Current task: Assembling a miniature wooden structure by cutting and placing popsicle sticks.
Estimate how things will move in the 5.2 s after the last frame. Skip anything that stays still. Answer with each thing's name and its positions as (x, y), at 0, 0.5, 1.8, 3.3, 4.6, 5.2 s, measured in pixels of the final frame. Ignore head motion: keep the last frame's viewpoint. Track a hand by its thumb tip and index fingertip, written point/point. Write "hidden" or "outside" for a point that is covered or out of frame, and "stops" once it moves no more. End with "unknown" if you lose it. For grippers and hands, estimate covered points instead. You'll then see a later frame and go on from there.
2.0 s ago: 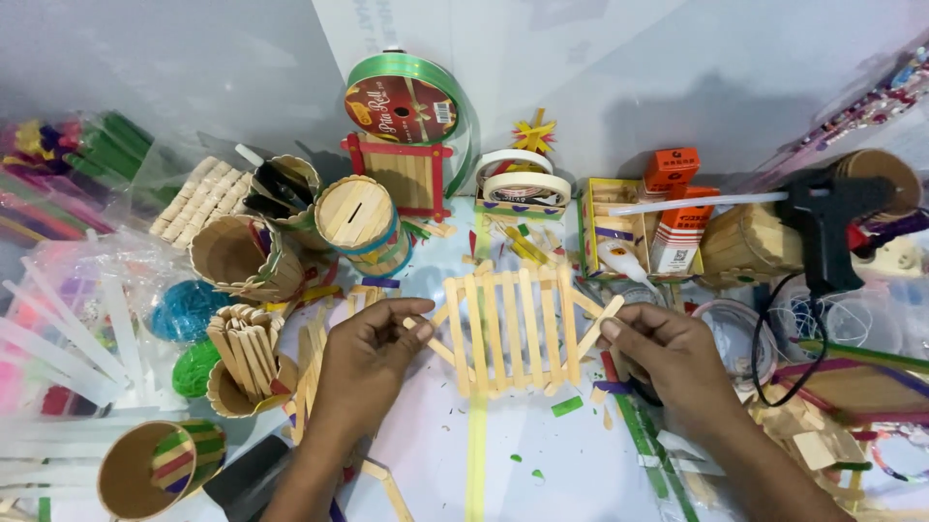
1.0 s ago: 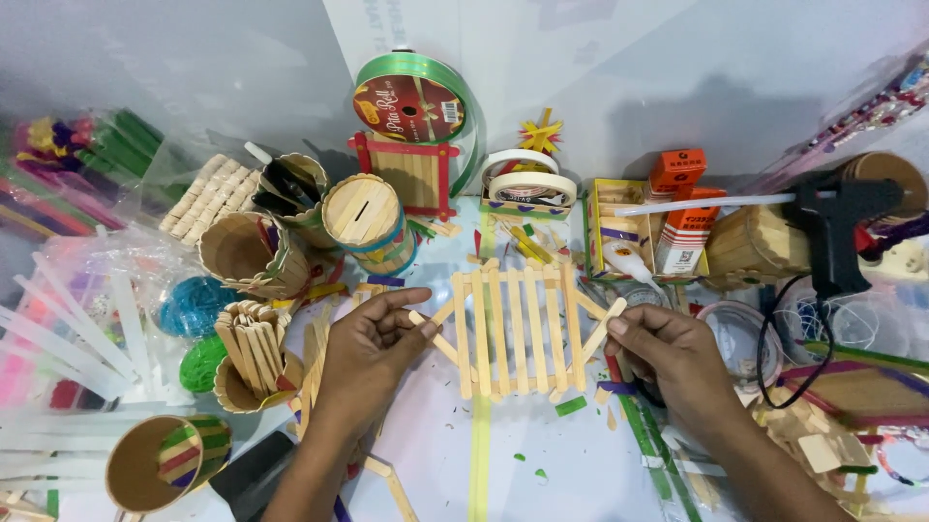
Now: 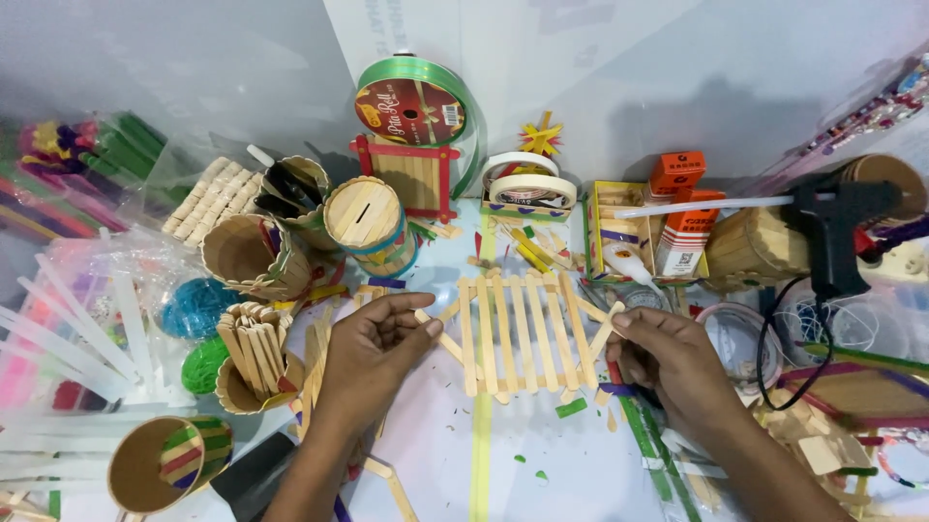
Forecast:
slatted popsicle stick structure: (525, 334) (520, 339) (520, 340) (518, 338) (508, 364) (514, 364)
left hand: (437, 326)/(433, 299) (434, 325)/(429, 303) (437, 327)/(425, 311) (455, 329)/(442, 317) (442, 320)/(448, 331) (447, 320)/(454, 331)
right hand: (616, 317)/(612, 343) (609, 323)/(605, 349) (607, 326)/(607, 353) (611, 323)/(604, 341) (593, 347)/(595, 360) (594, 343)/(598, 363)

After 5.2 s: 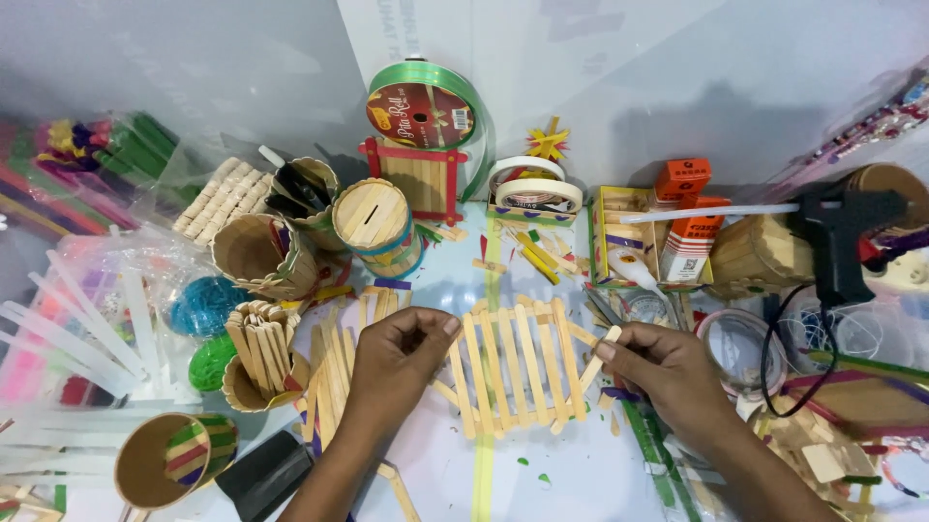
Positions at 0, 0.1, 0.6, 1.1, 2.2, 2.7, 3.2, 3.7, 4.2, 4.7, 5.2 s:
slatted popsicle stick structure: (518, 367) (516, 368) (516, 337) (503, 326) (507, 329) (508, 323) (511, 318) (511, 314) (500, 343) stops
plain popsicle stick: hidden hidden hidden hidden hidden hidden hidden hidden hidden (383, 326) (402, 321)
left hand: (453, 322)/(459, 333) (454, 323)/(455, 340) (448, 318)/(440, 286) (457, 349)/(457, 314) (417, 345)/(433, 309) (420, 337)/(436, 306) (423, 327)/(436, 307) (418, 322)/(434, 300) (400, 339)/(393, 309) (386, 354)/(385, 320) (402, 334)/(407, 312)
right hand: (598, 347)/(602, 367) (597, 349)/(600, 363) (603, 328)/(605, 360) (602, 335)/(594, 313) (596, 329)/(598, 313) (600, 324)/(601, 314) (602, 321)/(604, 318) (601, 321)/(604, 312) (599, 349)/(597, 332) (593, 351)/(594, 335) (566, 358)/(565, 335)

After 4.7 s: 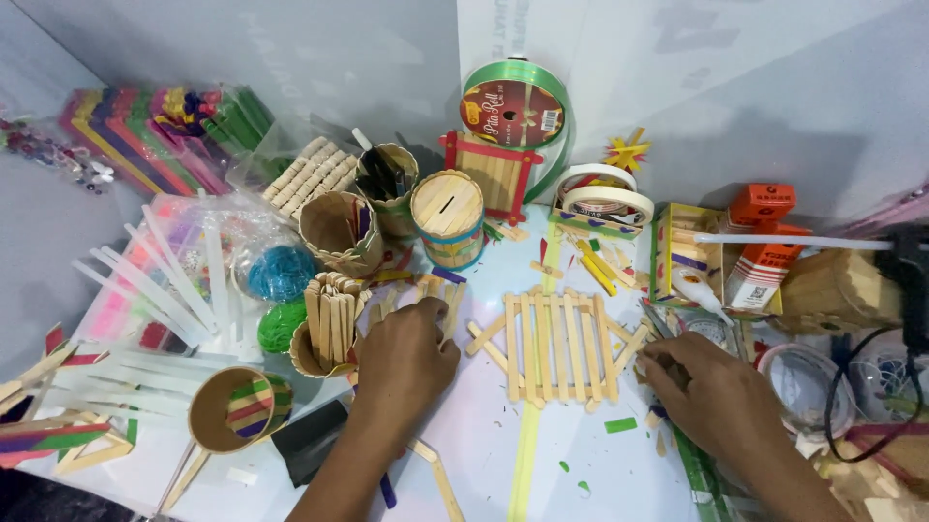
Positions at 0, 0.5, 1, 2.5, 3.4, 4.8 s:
plain popsicle stick: (440, 316) (464, 313) (446, 310) (545, 360) (570, 376) (539, 345)
plain popsicle stick: hidden hidden hidden (602, 374) (596, 380) (617, 355)
left hand: (441, 343)/(441, 310) (463, 325)/(468, 305) (445, 290)/(441, 277) (542, 367)/(532, 356) (563, 382)/(564, 372) (519, 354)/(536, 347)
right hand: (646, 369)/(646, 354) (619, 372)/(619, 349) (476, 305)/(466, 305) (606, 387)/(612, 388) (605, 387)/(609, 386) (631, 364)/(625, 358)

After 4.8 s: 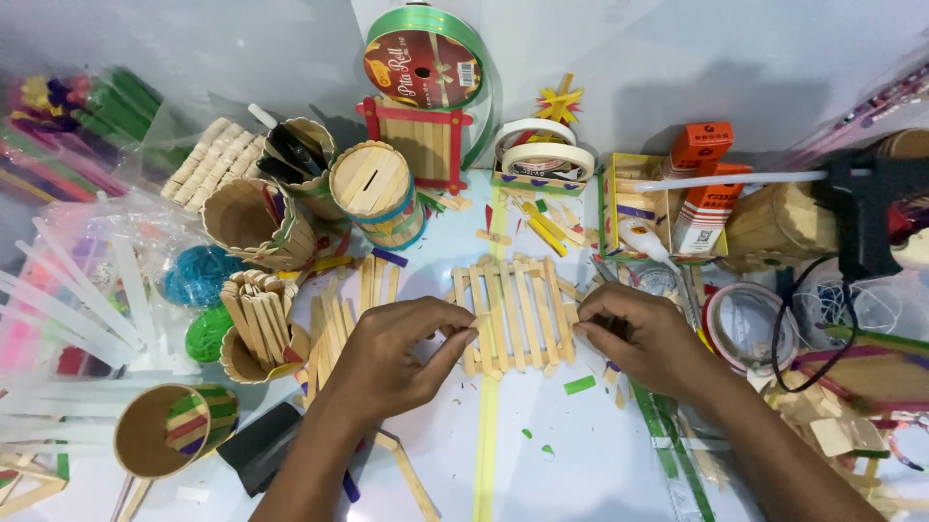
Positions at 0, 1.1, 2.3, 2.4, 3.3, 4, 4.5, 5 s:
plain popsicle stick: (483, 319) (484, 319) (501, 319) (500, 320) (526, 319) (529, 319) (530, 317) (502, 326)
plain popsicle stick: (572, 316) (570, 314) (518, 331) (517, 331) (529, 322) (532, 321) (533, 320) (505, 326)
plain popsicle stick: hidden hidden hidden hidden hidden (379, 288) (421, 280) (488, 326)
left hand: (464, 332)/(480, 322) (465, 329)/(481, 319) (507, 338)/(497, 312) (508, 337)/(499, 313) (352, 326)/(364, 275) (366, 310)/(370, 287) (427, 296)/(420, 279) (490, 322)/(476, 309)
right hand: (586, 323)/(579, 319) (586, 321)/(576, 317) (533, 374)/(533, 374) (532, 374)/(531, 374) (552, 365)/(550, 361) (553, 363)/(552, 361) (550, 365)/(550, 361) (528, 364)/(526, 364)

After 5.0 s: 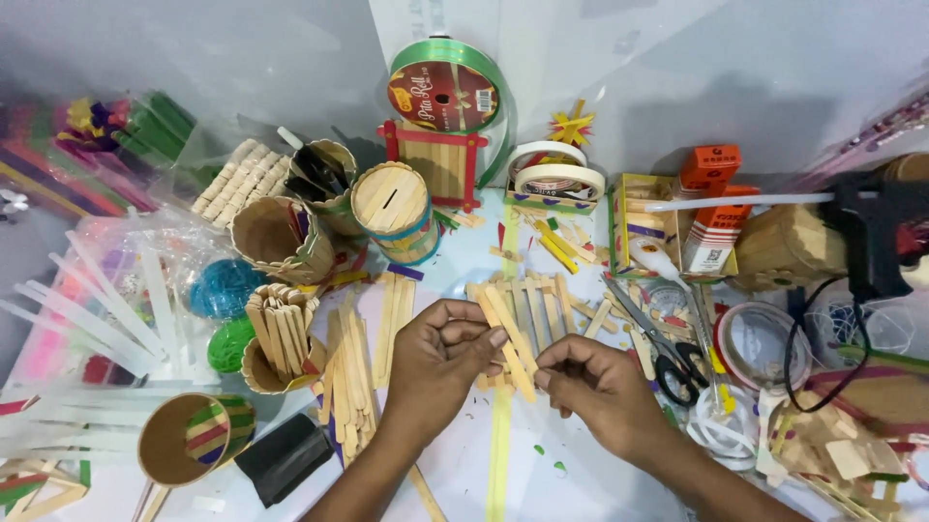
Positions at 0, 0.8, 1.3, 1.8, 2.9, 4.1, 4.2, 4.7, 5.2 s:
plain popsicle stick: (517, 339) (513, 340) (513, 348) (512, 347) (519, 340) (541, 351) (540, 351) (512, 323) (501, 316)
plain popsicle stick: (501, 339) (507, 336) (508, 344) (508, 344) (516, 340) (539, 351) (539, 351) (505, 324) (484, 318)
left hand: (503, 335)/(489, 322) (512, 343)/(500, 324) (514, 352)/(518, 336) (515, 352)/(519, 336) (503, 338)/(505, 320) (528, 362)/(536, 395) (532, 361)/(524, 406) (504, 336)/(508, 373) (493, 329)/(487, 333)
right hand: (540, 377)/(538, 377) (538, 374)/(534, 374) (547, 367)/(533, 379) (546, 376)/(526, 340) (569, 357)/(557, 340) (551, 356)/(539, 331) (550, 358)/(539, 332) (630, 320)/(615, 286) (673, 378)/(657, 329)

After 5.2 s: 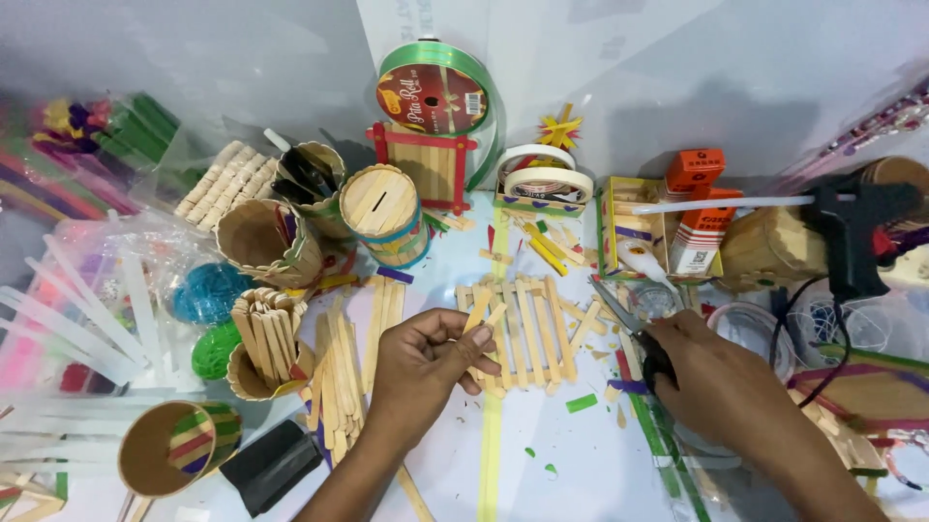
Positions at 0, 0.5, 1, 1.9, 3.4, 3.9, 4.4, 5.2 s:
plain popsicle stick: (492, 319) (478, 307) (475, 305) (515, 339) (516, 339) (519, 341) (520, 342) (528, 345)
plain popsicle stick: (475, 320) (459, 315) (457, 321) (499, 339) (495, 360) (496, 359) (497, 360) (507, 358)
black-handled scissors: (640, 335) (635, 339) (590, 375) (537, 383) (540, 383) (540, 385) (541, 386) (586, 348)
left hand: (484, 331)/(478, 336) (472, 323)/(469, 326) (473, 324)/(469, 322) (514, 350)/(506, 362) (515, 353)/(506, 358) (518, 355)/(513, 360) (517, 358)/(513, 360) (525, 360)/(520, 361)
right hand: (662, 379)/(646, 330) (656, 379)/(650, 329) (590, 414)/(582, 345) (528, 413)/(520, 378) (532, 413)/(523, 378) (532, 417)/(526, 380) (534, 419)/(523, 376) (558, 367)/(574, 356)

